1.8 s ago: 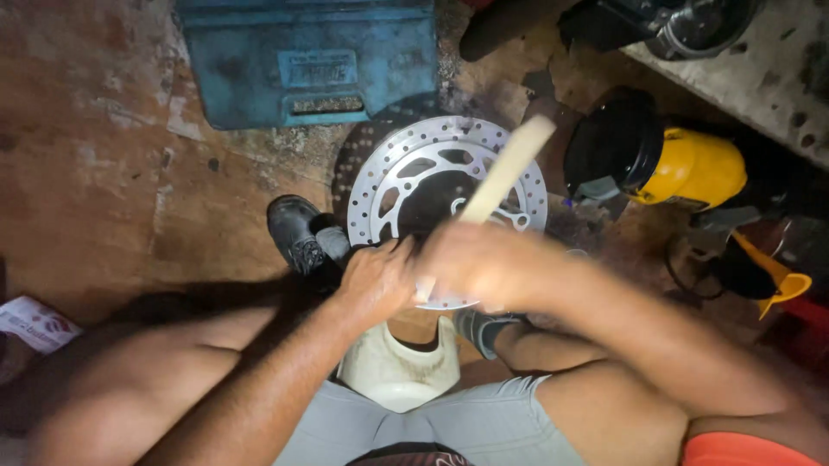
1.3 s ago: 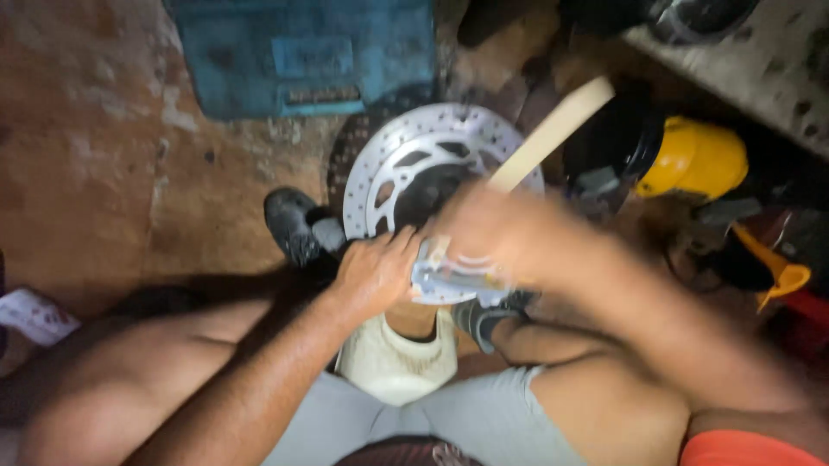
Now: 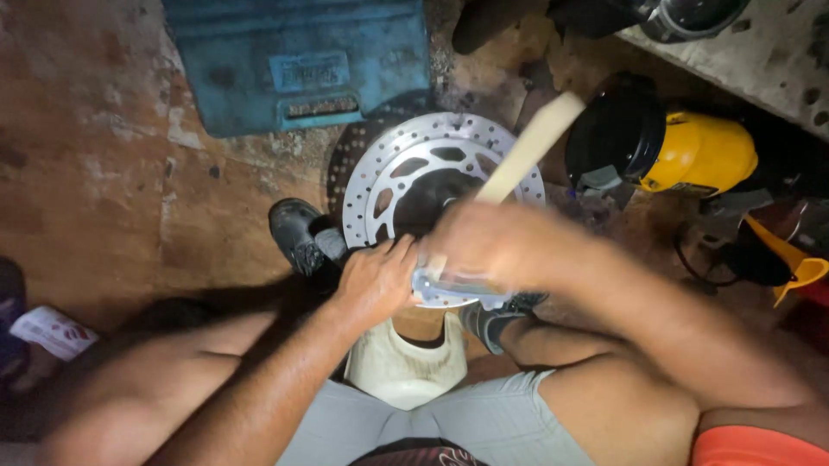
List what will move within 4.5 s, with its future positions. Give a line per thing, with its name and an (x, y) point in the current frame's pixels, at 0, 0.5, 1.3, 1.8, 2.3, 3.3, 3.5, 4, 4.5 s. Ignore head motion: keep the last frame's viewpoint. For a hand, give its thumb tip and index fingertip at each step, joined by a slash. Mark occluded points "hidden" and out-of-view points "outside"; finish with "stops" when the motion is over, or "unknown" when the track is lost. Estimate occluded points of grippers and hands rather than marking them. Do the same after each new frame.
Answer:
long cream sharpening stone: (503, 181) (494, 203) (555, 151) (492, 195) (504, 178) (481, 214) (549, 168) (609, 214) (599, 232)
metal engine cylinder block: (464, 259) (463, 269) (475, 258) (467, 267) (468, 264) (462, 262) (473, 254) (472, 243) (470, 252)
right hand: (433, 275)/(422, 268) (426, 302)/(421, 287) (474, 238)/(458, 206) (434, 292)/(417, 279) (443, 267)/(441, 273) (426, 321)/(437, 297) (471, 249)/(477, 239) (531, 242)/(528, 191) (492, 293)/(470, 240)

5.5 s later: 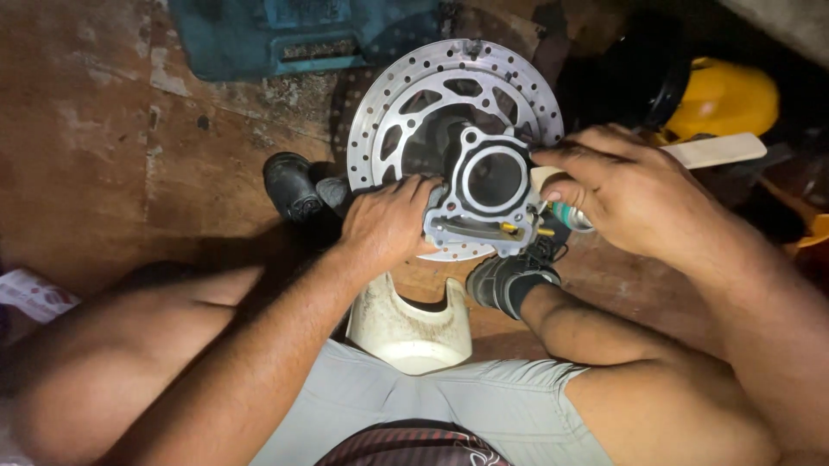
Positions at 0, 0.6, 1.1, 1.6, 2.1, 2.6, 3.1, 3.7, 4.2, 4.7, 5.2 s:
long cream sharpening stone: (654, 160) (703, 256) (546, 243) (596, 264) (581, 265) (527, 242) (571, 251) (567, 250) (524, 237) (543, 242) (596, 243)
metal engine cylinder block: (487, 192) (485, 182) (485, 181) (482, 187) (478, 184) (472, 181) (470, 190) stops
left hand: (437, 253)/(434, 183) (446, 243)/(432, 181) (444, 238)/(432, 185) (443, 241)/(431, 182) (442, 240)/(426, 185) (434, 239)/(421, 191) (433, 241)/(422, 186) (426, 243)/(422, 190) (418, 242)/(414, 194) (421, 241)/(425, 190) (422, 239)/(425, 188)
right hand: (550, 191)/(536, 153) (602, 227)/(638, 213) (457, 236)/(450, 219) (519, 245)/(520, 222) (501, 241)/(492, 224) (435, 228)/(437, 210) (488, 232)/(481, 212) (489, 229)/(491, 207) (437, 230)/(438, 214) (457, 235)/(455, 216) (516, 237)/(509, 218)

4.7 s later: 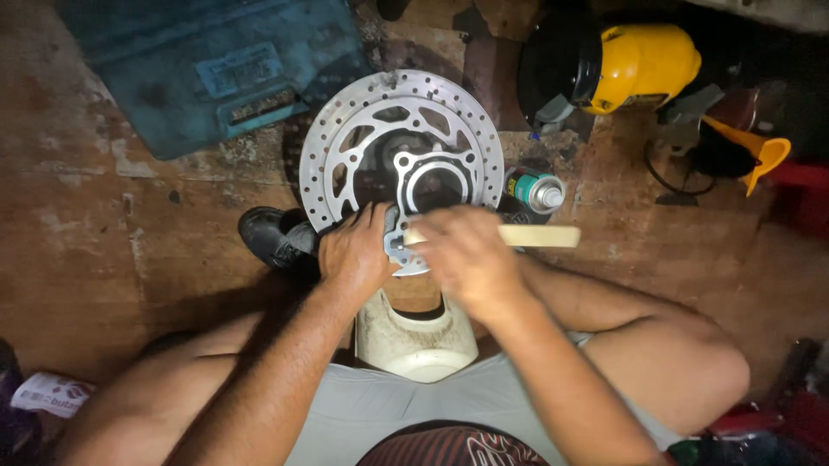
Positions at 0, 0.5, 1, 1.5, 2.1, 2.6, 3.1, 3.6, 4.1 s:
long cream sharpening stone: (497, 236) (544, 226) (559, 236) (524, 232) (475, 227) (479, 225) (532, 237) (553, 230) (546, 234)
left hand: (398, 257)/(389, 209) (399, 255)/(388, 207) (404, 260)/(388, 210) (399, 255)/(387, 208) (396, 239)/(377, 217) (398, 256)/(380, 210) (403, 261)/(385, 209) (403, 261)/(389, 204) (408, 256)/(390, 206)
right hand: (418, 248)/(412, 231) (471, 237)/(461, 221) (488, 236)/(484, 215) (451, 240)/(440, 221) (394, 244)/(383, 227) (394, 243)/(391, 234) (437, 241)/(434, 220) (477, 228)/(473, 202) (466, 233)/(462, 217)

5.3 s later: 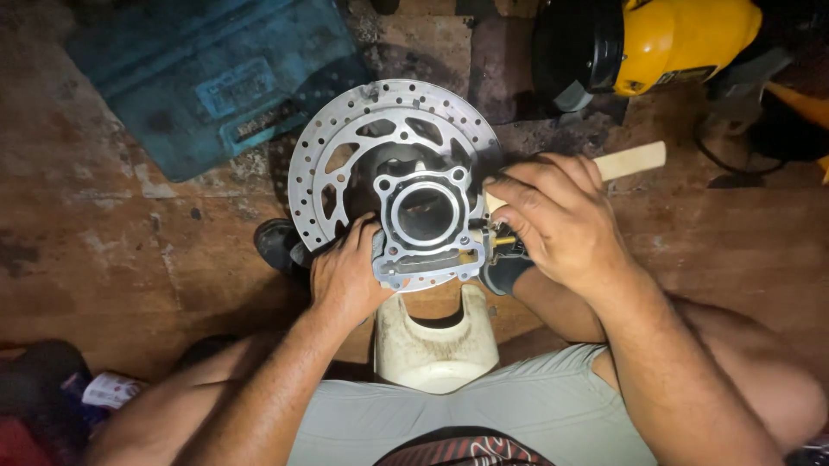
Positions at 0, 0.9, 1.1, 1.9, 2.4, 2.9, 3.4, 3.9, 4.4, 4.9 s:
long cream sharpening stone: (580, 176) (531, 282) (529, 331) (554, 214) (524, 202) (551, 180) (483, 236) (557, 184) (499, 219) (498, 220)
metal engine cylinder block: (426, 227) (420, 210) (417, 226) (415, 253) (423, 236) (429, 242) (426, 236) stops
grey rag: (303, 255) (365, 214) (363, 210) (271, 249) (286, 231) stops
left hand: (407, 277)/(380, 227) (396, 260)/(371, 205) (382, 259)/(364, 198) (427, 300)/(383, 204) (437, 313)/(383, 195) (436, 328)/(385, 197) (430, 308)/(384, 196) (436, 325)/(384, 194) stops
right hand: (495, 211)/(489, 185) (483, 229)/(488, 214) (470, 270)/(473, 249) (474, 252)/(462, 225) (456, 262)/(439, 266) (469, 224)/(456, 222) (422, 296)/(398, 293) (467, 232)/(451, 215) (412, 274)/(408, 276) (421, 282)/(449, 306)

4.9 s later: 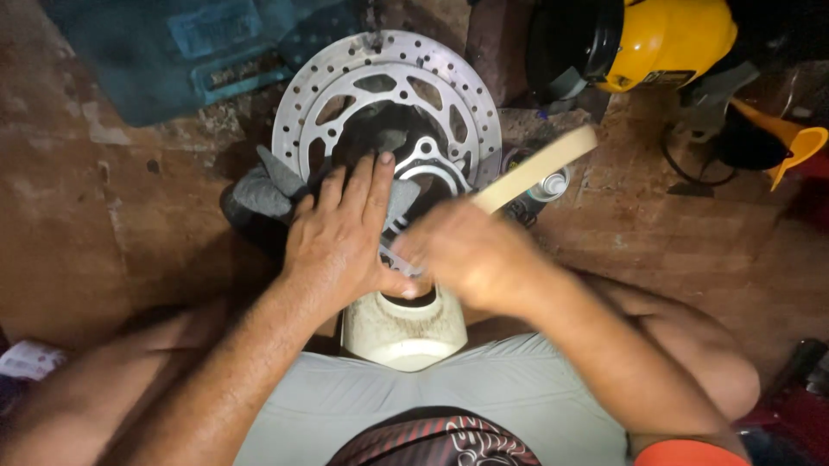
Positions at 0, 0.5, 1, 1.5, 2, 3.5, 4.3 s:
long cream sharpening stone: (492, 197) (562, 156) (463, 218) (561, 160) (472, 214) (558, 162) (494, 197)
left hand: (421, 298)/(383, 155) (406, 280)/(391, 157) (374, 249)/(390, 160) (376, 270)/(392, 161) (375, 270)/(391, 159) (376, 266)/(393, 162) (379, 264)/(394, 156)
right hand: (409, 255)/(436, 280) (465, 202)/(462, 190) (394, 300)/(387, 286) (467, 217)/(458, 197) (407, 290)/(400, 279) (466, 221)/(462, 206) (429, 259)/(422, 244)

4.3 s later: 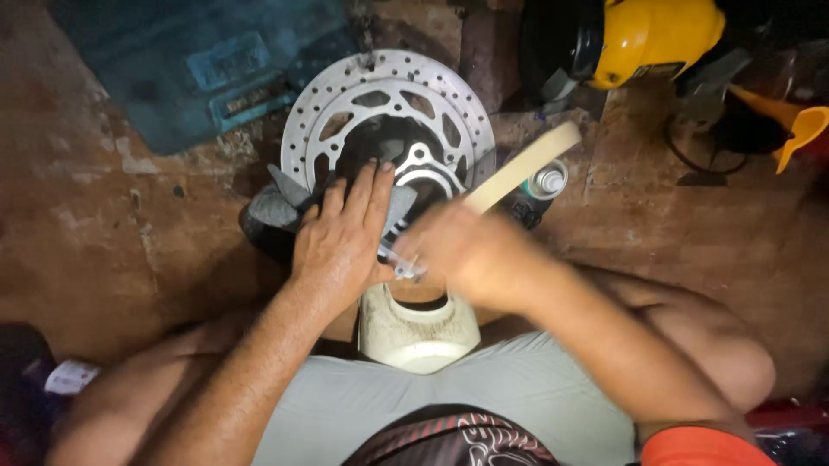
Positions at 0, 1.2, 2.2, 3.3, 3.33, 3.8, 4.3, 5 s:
long cream sharpening stone: (484, 195) (456, 233) (552, 176) (499, 203) (483, 214) (640, 198) (808, 326) outside
grey rag: (281, 203) (283, 207) (277, 208) (281, 208) (281, 209) (349, 217) (325, 230) (419, 258)
left hand: (384, 268)/(388, 165) (373, 262)/(384, 172) (392, 281)/(387, 169) (382, 277)/(385, 170) (382, 274)/(384, 170) (324, 241)/(338, 194) (422, 266)/(441, 212) (391, 269)/(431, 243)
right hand: (427, 259)/(420, 245) (394, 310)/(392, 304) (467, 214)/(463, 198) (405, 244)/(405, 242) (404, 251)/(401, 248) (515, 201)/(522, 171) (667, 282)/(712, 219) (764, 349)/outside

